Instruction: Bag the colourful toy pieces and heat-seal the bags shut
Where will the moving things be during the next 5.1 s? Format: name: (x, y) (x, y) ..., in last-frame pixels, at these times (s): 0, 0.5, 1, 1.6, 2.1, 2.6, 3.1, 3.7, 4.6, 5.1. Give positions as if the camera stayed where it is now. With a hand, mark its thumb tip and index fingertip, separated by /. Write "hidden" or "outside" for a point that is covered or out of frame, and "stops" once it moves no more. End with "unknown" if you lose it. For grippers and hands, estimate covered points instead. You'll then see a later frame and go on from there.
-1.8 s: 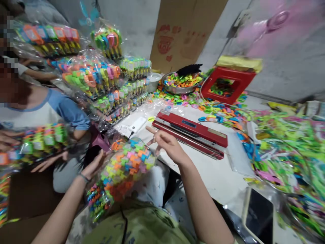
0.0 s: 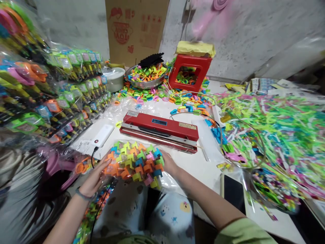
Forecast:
clear bag of orange, yellow and blue toys: (135, 163) (134, 161) (133, 162) (133, 162) (129, 162) (129, 156) (133, 160) (132, 168) (133, 166) (134, 165)
left hand: (110, 167)/(112, 158) (111, 164)/(115, 156) (110, 166)/(114, 159) (112, 160)/(116, 156) (145, 183)/(150, 164) (155, 183)/(159, 163) (135, 151)/(137, 140) (137, 156)/(142, 145) (140, 157)/(144, 146) (132, 146)/(135, 136)
right hand: (154, 162)/(153, 153) (160, 166)/(158, 167) (159, 166)/(155, 166) (154, 169)/(153, 170) (153, 182)/(155, 178) (150, 180)/(147, 178) unknown

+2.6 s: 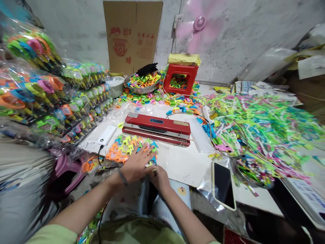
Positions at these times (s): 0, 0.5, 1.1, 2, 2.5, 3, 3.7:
clear bag of orange, yellow and blue toys: (132, 150) (136, 153) (135, 160) (136, 159) (137, 157) (138, 162) (148, 172)
left hand: (155, 168)/(158, 153) (138, 145)/(138, 136) (139, 149)/(143, 140) (142, 149)/(145, 141) (135, 140)/(137, 134) (122, 159)/(124, 161) (164, 142)/(162, 140)

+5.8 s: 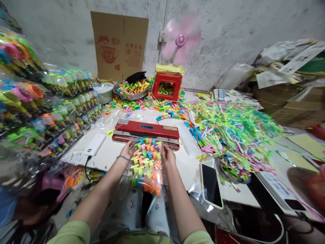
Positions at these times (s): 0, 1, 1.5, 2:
right hand: (164, 145)/(166, 145) (139, 135)/(144, 138) (142, 136)/(143, 139) (141, 133)/(145, 137)

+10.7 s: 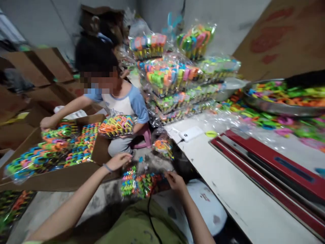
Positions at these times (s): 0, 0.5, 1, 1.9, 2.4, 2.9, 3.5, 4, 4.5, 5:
clear bag of green, orange and blue toys: (146, 184) (146, 184) (147, 184) (174, 192) (228, 240) (222, 222) (203, 194) (202, 197) (210, 197) (227, 185)
right hand: (165, 174)/(163, 175) (182, 192)/(177, 190) (178, 192)/(173, 188) (199, 167)/(193, 155) unknown

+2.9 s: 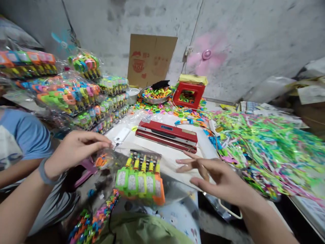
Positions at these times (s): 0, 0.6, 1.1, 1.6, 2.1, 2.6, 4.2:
clear bag of green, orange and blue toys: (140, 179) (143, 173) (144, 175) (147, 171) (151, 155) (150, 155) (152, 163)
left hand: (110, 143)/(111, 144) (144, 135)/(143, 133) (140, 146)/(140, 145) (127, 173)/(130, 167) (137, 143)/(134, 139) (142, 138)/(141, 137) (158, 150)/(162, 143)
right hand: (188, 176)/(205, 180) (174, 149)/(177, 144) (187, 156)/(184, 155) (173, 150)/(170, 154) (177, 170)/(175, 175) (170, 158)/(168, 151) (167, 162)/(168, 166)

